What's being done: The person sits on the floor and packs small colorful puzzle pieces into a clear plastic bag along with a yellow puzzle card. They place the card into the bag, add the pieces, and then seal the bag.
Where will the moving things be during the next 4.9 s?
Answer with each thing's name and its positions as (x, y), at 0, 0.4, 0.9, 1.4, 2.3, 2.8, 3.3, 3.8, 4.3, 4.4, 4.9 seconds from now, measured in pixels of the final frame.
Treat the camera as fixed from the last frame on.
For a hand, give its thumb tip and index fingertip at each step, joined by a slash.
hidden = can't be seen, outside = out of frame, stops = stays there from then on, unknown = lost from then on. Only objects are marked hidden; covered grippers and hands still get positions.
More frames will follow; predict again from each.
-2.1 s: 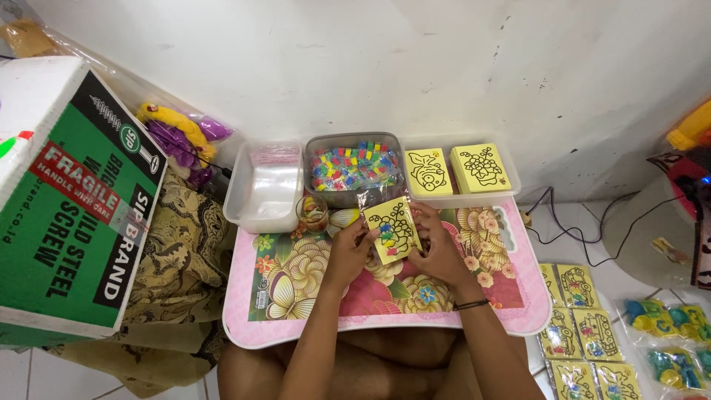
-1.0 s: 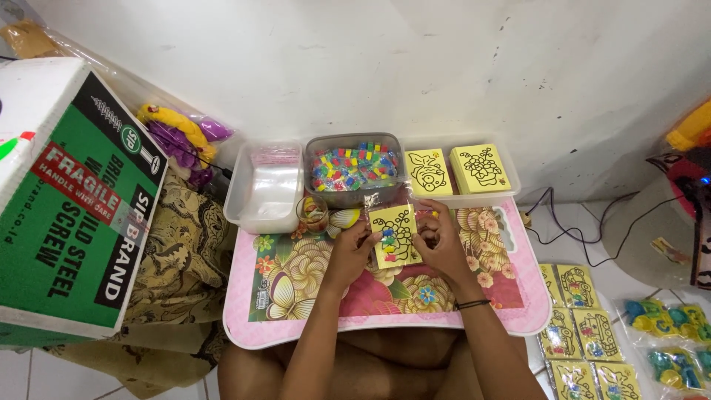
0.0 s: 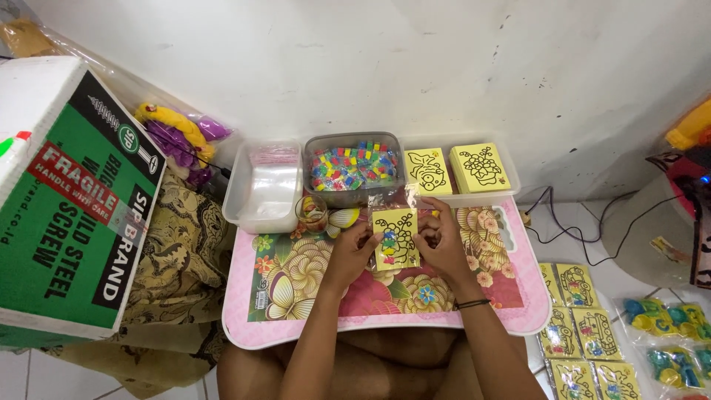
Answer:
clear bag with yellow puzzle card and colorful pieces: (394, 238) (394, 240) (393, 246) (392, 247) (393, 252) (395, 251) (398, 252) (396, 252) (398, 250) (398, 251) (407, 256)
left hand: (382, 234)/(387, 239) (380, 233)/(383, 236) (377, 227)/(380, 230) (377, 228)/(379, 228) (375, 229)/(378, 223) (372, 228)/(375, 222) (373, 227)/(377, 222) (373, 224)/(375, 227) (372, 223)/(376, 230) (371, 221)/(376, 229) (386, 228)/(389, 234)
right hand: (415, 236)/(424, 198) (415, 237)/(421, 197) (413, 235)/(425, 195) (414, 234)/(426, 196) (413, 234)/(423, 197) (414, 233)/(411, 215) (415, 233)/(414, 223) stops

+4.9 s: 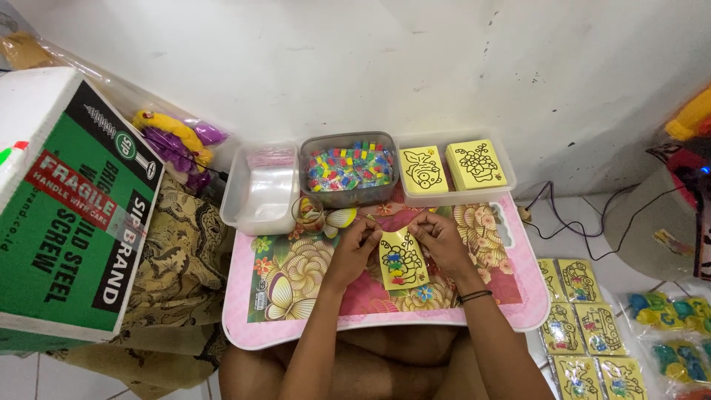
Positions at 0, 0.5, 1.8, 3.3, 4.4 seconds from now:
clear bag with yellow puzzle card and colorful pieces: (402, 258) (401, 243) (407, 246) (391, 248) (387, 245)
left hand: (380, 230)/(383, 236) (380, 238)/(380, 242) (380, 233)/(377, 223) (366, 226)/(363, 215) (360, 222)/(358, 217)
right hand: (411, 224)/(410, 228) (421, 212)/(419, 218) (431, 205)/(422, 221) (404, 226)/(409, 221) (406, 240)/(405, 208)

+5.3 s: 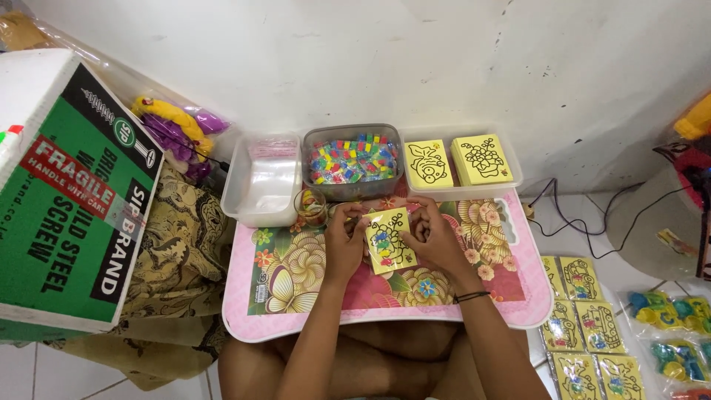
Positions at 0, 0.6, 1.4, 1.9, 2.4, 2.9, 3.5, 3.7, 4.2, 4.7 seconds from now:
left hand: (364, 217)/(361, 209) (355, 213)/(354, 207) (361, 216)/(358, 208) (363, 218)/(360, 207) (365, 219)/(363, 209) (368, 218)/(367, 210) (365, 217)/(365, 213) (361, 217)/(366, 211) (371, 219)/(376, 228) (377, 222)/(377, 230)
right hand: (405, 236)/(409, 200) (400, 257)/(399, 201) (403, 234)/(412, 196) (407, 233)/(410, 198) (396, 239)/(405, 202) (412, 221)/(428, 187) (417, 220)/(430, 190) stops

